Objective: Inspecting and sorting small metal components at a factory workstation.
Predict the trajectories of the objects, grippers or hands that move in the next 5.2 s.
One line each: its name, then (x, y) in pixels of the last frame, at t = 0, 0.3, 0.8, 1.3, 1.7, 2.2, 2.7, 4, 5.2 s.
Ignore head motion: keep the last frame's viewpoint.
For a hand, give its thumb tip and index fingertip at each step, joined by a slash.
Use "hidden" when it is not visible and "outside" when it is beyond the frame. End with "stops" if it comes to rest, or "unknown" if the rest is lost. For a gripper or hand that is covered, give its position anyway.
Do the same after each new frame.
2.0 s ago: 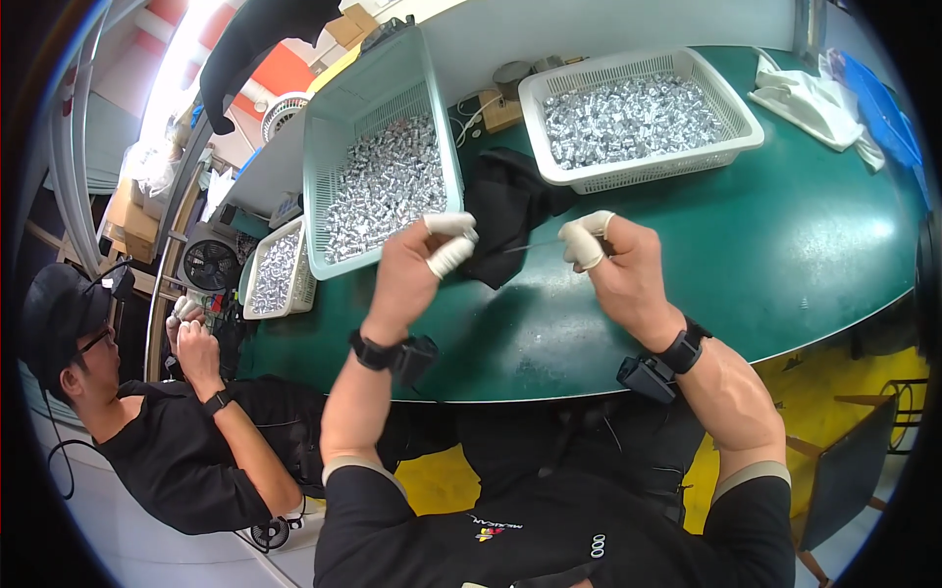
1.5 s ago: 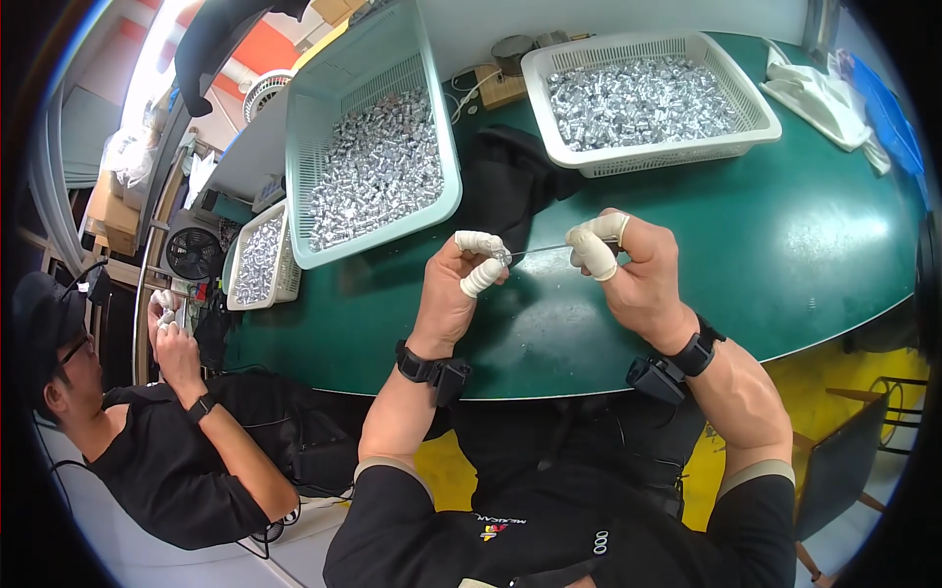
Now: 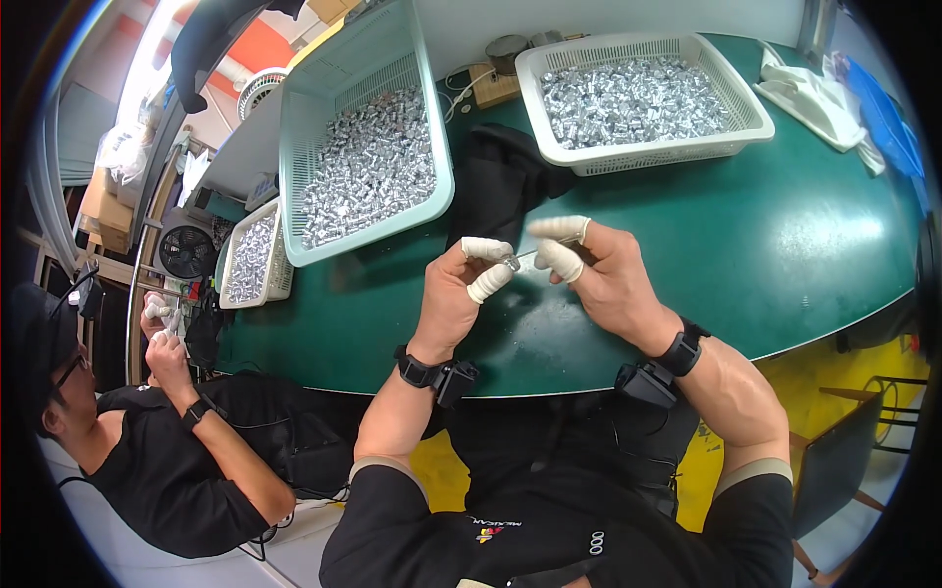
thin metal needle file: (533, 253) (527, 258) (539, 244) (541, 243) (542, 242) (529, 254) (533, 233) (543, 239) (532, 254)
right hand: (548, 245)/(537, 246) (549, 256)/(539, 248) (563, 236)/(552, 232) (561, 238)/(553, 230) (566, 233)/(553, 230) (548, 251)/(539, 242) (600, 208)/(568, 199) (554, 246)/(544, 201) (551, 254)/(537, 245)

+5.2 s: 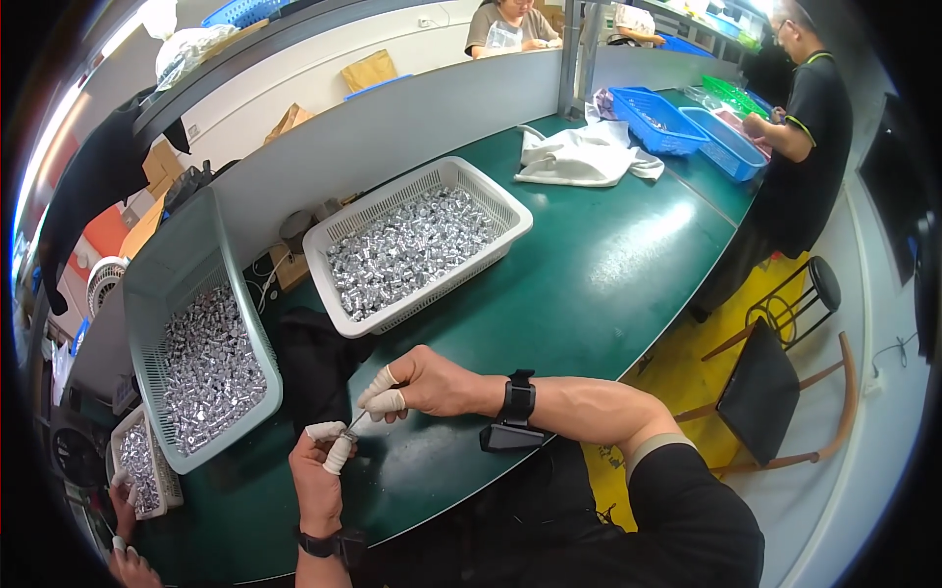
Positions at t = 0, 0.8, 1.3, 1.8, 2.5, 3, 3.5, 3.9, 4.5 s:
thin metal needle file: (359, 417) (361, 414) (359, 420) (360, 416) (355, 413) (347, 416) (358, 390) (359, 419) (359, 419)
small silver metal component: (349, 437) (351, 435) (353, 434) (353, 437) (346, 430) (337, 432) stops
left hand: (347, 437)/(342, 430) (355, 440)/(346, 431) (353, 440)/(344, 431) (356, 440)/(346, 433) (343, 434)/(334, 424) (332, 437)/(327, 420) stops
right hand: (373, 413)/(361, 408) (369, 390)/(358, 404) (376, 412)/(364, 415) (366, 396)/(363, 402) (364, 396)/(360, 409) (363, 399)/(356, 415) (386, 365)/(374, 375) (389, 406)/(374, 404) (385, 407)/(374, 405)

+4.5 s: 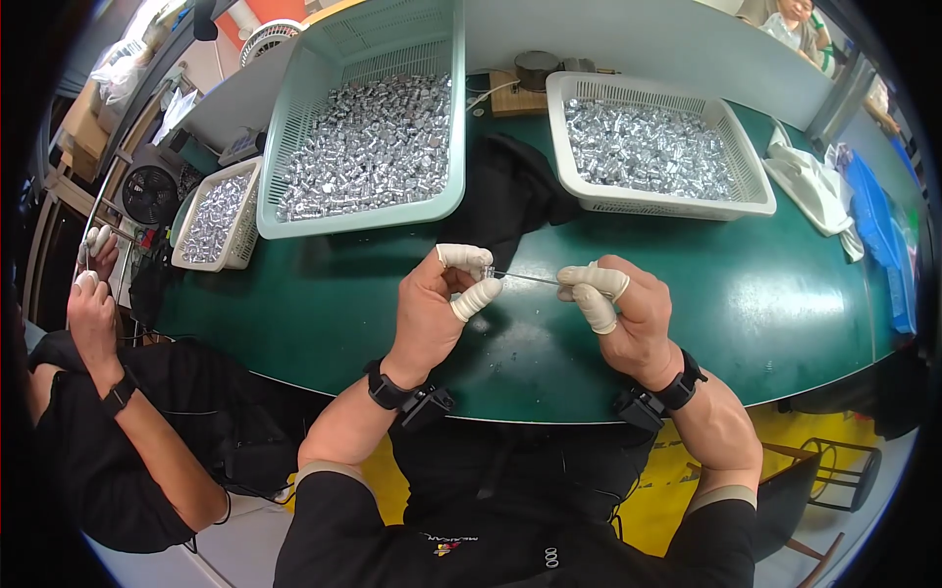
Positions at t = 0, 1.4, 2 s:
right hand: (578, 287)/(567, 276) (557, 288)/(546, 281) (562, 277)/(551, 274)

